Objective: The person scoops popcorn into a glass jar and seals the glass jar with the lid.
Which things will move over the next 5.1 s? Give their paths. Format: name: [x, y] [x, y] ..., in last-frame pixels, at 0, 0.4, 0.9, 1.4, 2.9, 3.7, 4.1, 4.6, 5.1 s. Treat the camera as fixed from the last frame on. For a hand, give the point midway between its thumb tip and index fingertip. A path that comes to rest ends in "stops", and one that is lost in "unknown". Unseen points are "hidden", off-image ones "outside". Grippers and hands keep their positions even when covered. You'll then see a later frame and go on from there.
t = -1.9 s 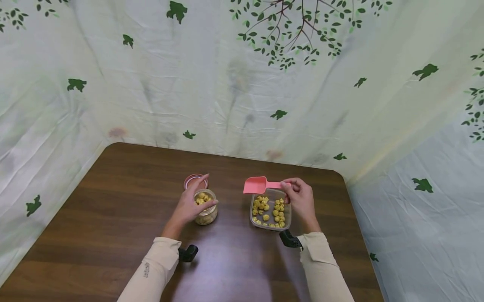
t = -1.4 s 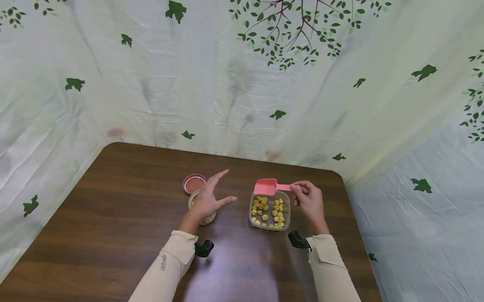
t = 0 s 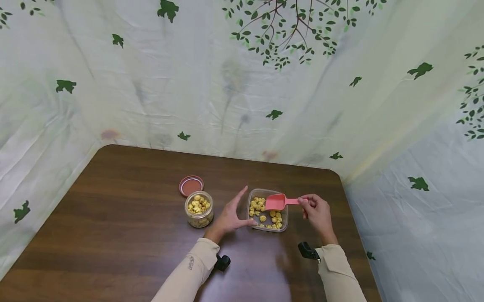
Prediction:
pink plastic scoop: [278, 202] [278, 204] [278, 206] [275, 206] [266, 208] [267, 209] [268, 210] [271, 210] [274, 207]
right hand: [292, 199] [291, 201] [289, 203] [287, 203] [278, 206] [280, 207] [282, 210] [286, 211] [290, 210]

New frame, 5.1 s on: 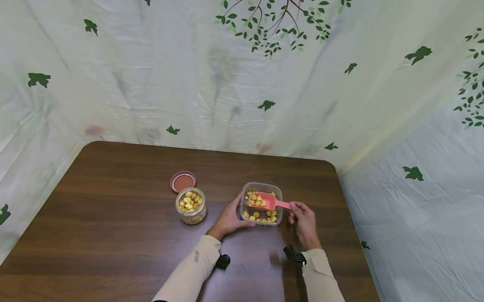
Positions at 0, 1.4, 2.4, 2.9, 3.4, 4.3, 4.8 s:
pink plastic scoop: [268, 201] [264, 187] [245, 183] [232, 185] [221, 188] [212, 191] [209, 191]
left hand: [242, 207] [232, 195] [209, 180] [191, 182] [182, 190] [180, 201] [181, 202]
right hand: [284, 204] [282, 188] [264, 181] [251, 182] [240, 184] [231, 184] [227, 184]

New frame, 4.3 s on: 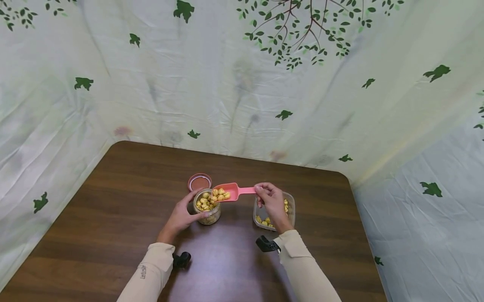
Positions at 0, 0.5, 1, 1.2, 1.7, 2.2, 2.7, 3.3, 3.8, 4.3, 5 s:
pink plastic scoop: [230, 192] [227, 192] [225, 192] [226, 192] [226, 191] [228, 190] [239, 188] [260, 189] [272, 195] [278, 202] [273, 209]
right hand: [248, 187] [244, 186] [241, 185] [240, 184] [240, 183] [244, 182] [258, 181] [279, 186] [291, 194] [296, 203] [290, 209]

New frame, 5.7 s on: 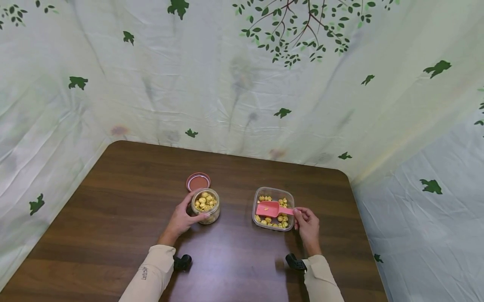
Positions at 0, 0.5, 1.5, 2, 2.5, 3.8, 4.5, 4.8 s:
right hand: [288, 209] [289, 209] [280, 193] [252, 189] [230, 192] [205, 201] stops

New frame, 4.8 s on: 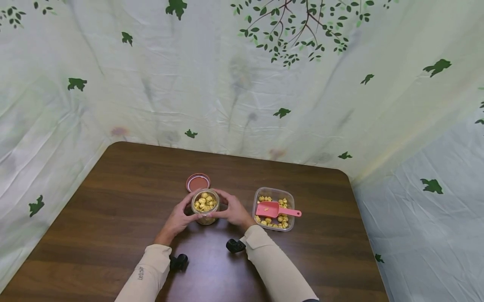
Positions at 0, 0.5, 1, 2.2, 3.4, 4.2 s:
round red jar lid: [198, 183] [198, 183] [198, 183] [198, 183] [237, 162] [237, 162]
left hand: [195, 201] [173, 184] [183, 184] [186, 185] stops

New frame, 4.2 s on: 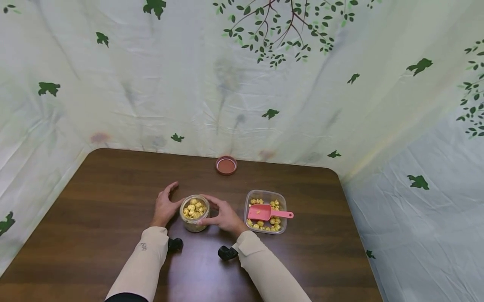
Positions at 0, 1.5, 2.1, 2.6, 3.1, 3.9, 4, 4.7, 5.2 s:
round red jar lid: [226, 165] [226, 165] [227, 166] [227, 167] [226, 166] [221, 163] [218, 162] [197, 161] [178, 167]
left hand: [174, 190] [210, 162] [218, 166] [220, 167] [220, 166] [214, 163] [211, 162] [188, 162] [169, 168]

